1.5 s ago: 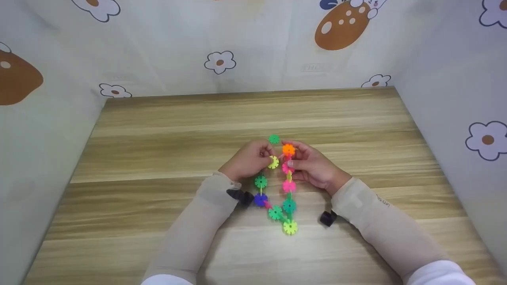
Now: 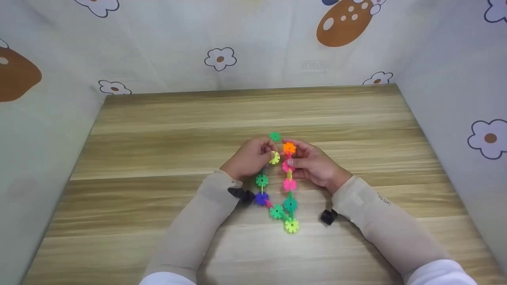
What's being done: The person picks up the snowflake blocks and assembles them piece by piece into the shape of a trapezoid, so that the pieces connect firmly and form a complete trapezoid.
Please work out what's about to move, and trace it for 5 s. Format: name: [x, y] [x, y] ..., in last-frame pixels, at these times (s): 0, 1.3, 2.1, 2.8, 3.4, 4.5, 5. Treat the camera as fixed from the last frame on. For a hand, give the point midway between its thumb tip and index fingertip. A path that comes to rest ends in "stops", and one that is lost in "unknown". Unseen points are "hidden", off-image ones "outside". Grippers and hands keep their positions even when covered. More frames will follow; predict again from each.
green snowflake block: [275, 137] [278, 143] [260, 158] [265, 153] [268, 153] [271, 156] [275, 157]
left hand: [271, 156] [272, 145] [256, 160] [257, 155] [261, 157] [264, 161] [269, 162]

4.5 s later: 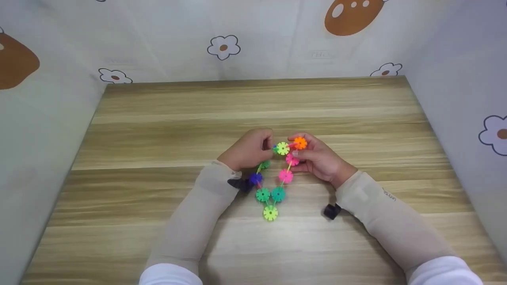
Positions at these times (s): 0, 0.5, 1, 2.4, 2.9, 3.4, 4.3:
green snowflake block: [275, 149] [278, 150] [284, 155] [284, 145] stops
yellow snowflake block: [282, 148] [285, 150] [288, 156] [293, 146] stops
left hand: [267, 153] [273, 155] [278, 158] [267, 149] [267, 149] [268, 149] [271, 152]

